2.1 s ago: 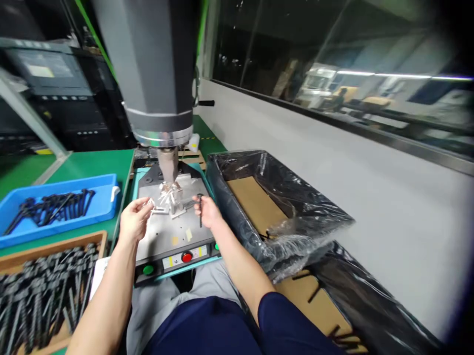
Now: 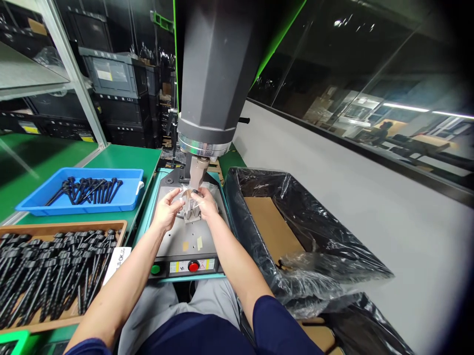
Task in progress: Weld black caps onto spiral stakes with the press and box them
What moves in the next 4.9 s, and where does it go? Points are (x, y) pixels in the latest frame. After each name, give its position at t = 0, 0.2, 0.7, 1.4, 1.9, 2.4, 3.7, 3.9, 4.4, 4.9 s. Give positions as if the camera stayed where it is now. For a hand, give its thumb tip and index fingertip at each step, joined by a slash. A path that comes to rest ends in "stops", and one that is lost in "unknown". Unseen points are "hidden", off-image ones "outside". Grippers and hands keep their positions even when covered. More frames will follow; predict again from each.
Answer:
left hand: (186, 201)/(181, 189) (187, 201)/(182, 190) (192, 202)/(185, 189) (195, 205)/(184, 188) (195, 206)/(186, 188) (173, 221)/(164, 210) (184, 243)/(183, 235) (186, 220)/(185, 216) (190, 203)/(179, 192) (189, 201)/(185, 196)

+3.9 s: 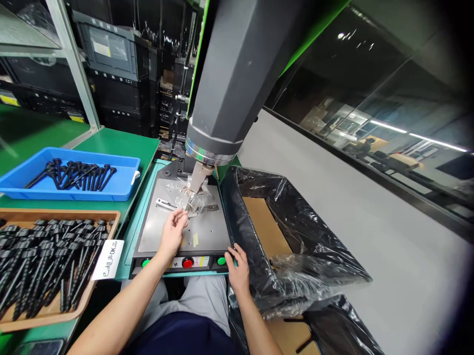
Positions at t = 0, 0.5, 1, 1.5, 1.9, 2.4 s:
black spiral stake: (190, 199) (194, 197) (198, 196) (200, 194) (189, 242) (195, 230)
left hand: (185, 215)/(183, 210) (191, 198)/(179, 185) (190, 195)/(185, 189) (183, 194)/(182, 190) (176, 204)/(171, 195) (191, 240)/(191, 233)
right hand: (227, 253)/(227, 246) (180, 220)/(178, 218) (199, 197)/(202, 188) (196, 192)/(198, 188) (189, 229)/(193, 224) (187, 233)/(192, 224)

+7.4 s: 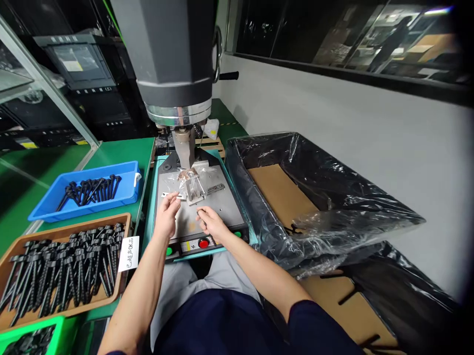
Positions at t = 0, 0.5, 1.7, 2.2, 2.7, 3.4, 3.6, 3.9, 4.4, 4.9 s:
black spiral stake: (204, 223) (199, 207) (194, 177) (192, 184) stops
small black cap: hidden (194, 191) (189, 173) stops
right hand: (197, 210)/(197, 210) (193, 189)/(194, 184) (188, 174)/(188, 170) (207, 176)/(205, 174) (197, 183)/(203, 172) (196, 187)/(200, 177) (198, 185)/(202, 175) (200, 186)/(204, 177) (213, 200)/(216, 192) (228, 206)/(231, 198)

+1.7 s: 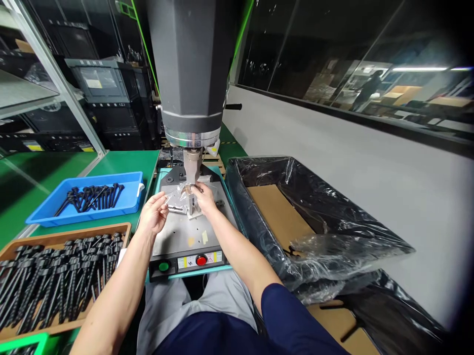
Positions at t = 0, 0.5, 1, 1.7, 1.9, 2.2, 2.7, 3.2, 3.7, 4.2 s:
clear plastic film: (178, 196) (177, 195) (177, 199) (189, 195) stops
left hand: (167, 197)/(162, 193) (163, 200)/(157, 195) (152, 203)/(143, 198) (189, 193)/(188, 187) (198, 191)/(196, 188) (201, 188)/(199, 187) (201, 192)/(197, 188) (191, 196)/(186, 188) (161, 264)/(150, 251) (162, 265)/(149, 252)
right hand: (192, 187)/(192, 183) (209, 191)/(208, 188) (200, 197)/(206, 186) (198, 200)/(203, 191) (201, 198)/(205, 189) (202, 199)/(206, 191) (213, 214)/(216, 206) (228, 221)/(231, 214) (237, 253)/(242, 236) (236, 257)/(244, 237)

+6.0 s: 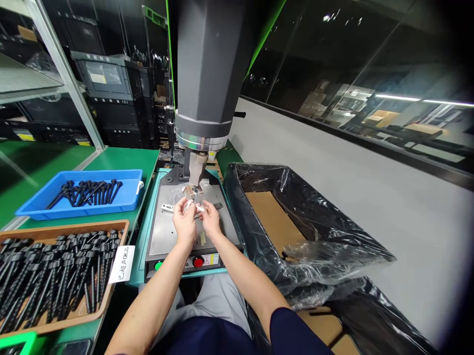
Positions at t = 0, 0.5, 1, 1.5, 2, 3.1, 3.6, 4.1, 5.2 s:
black spiral stake: (196, 194) (197, 191) (216, 224) (206, 234) (93, 260) hidden hidden hidden hidden
black spiral stake: hidden hidden hidden hidden hidden hidden hidden (271, 206) (201, 259)
small black cap: (198, 188) (197, 187) (217, 215) (210, 228) (98, 246) hidden hidden hidden hidden
left hand: (194, 204)/(186, 199) (193, 199)/(184, 191) (196, 213)/(188, 203) (207, 242)/(205, 232) (100, 265)/(101, 260) outside unknown
right hand: (201, 206)/(202, 202) (194, 190)/(193, 184) (211, 218)/(216, 214) (203, 232)/(207, 223) (202, 245)/(204, 229) unknown

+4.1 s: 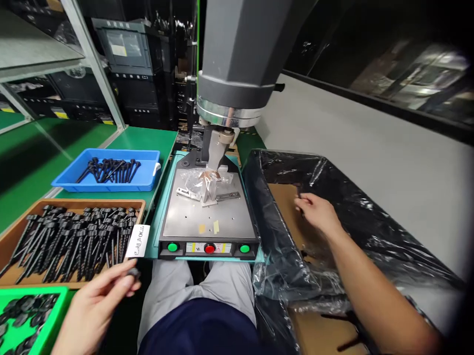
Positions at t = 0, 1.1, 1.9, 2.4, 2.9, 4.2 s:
black spiral stake: (300, 200) (213, 250) (217, 242) (225, 245) (218, 217) (213, 182)
small black cap: hidden (203, 236) (208, 229) (221, 224) (220, 200) (213, 173)
right hand: (293, 201)/(291, 203) (219, 257)/(207, 257) (216, 246)/(212, 251) (223, 223)/(217, 218) (220, 203)/(219, 199) (214, 174)/(211, 174)

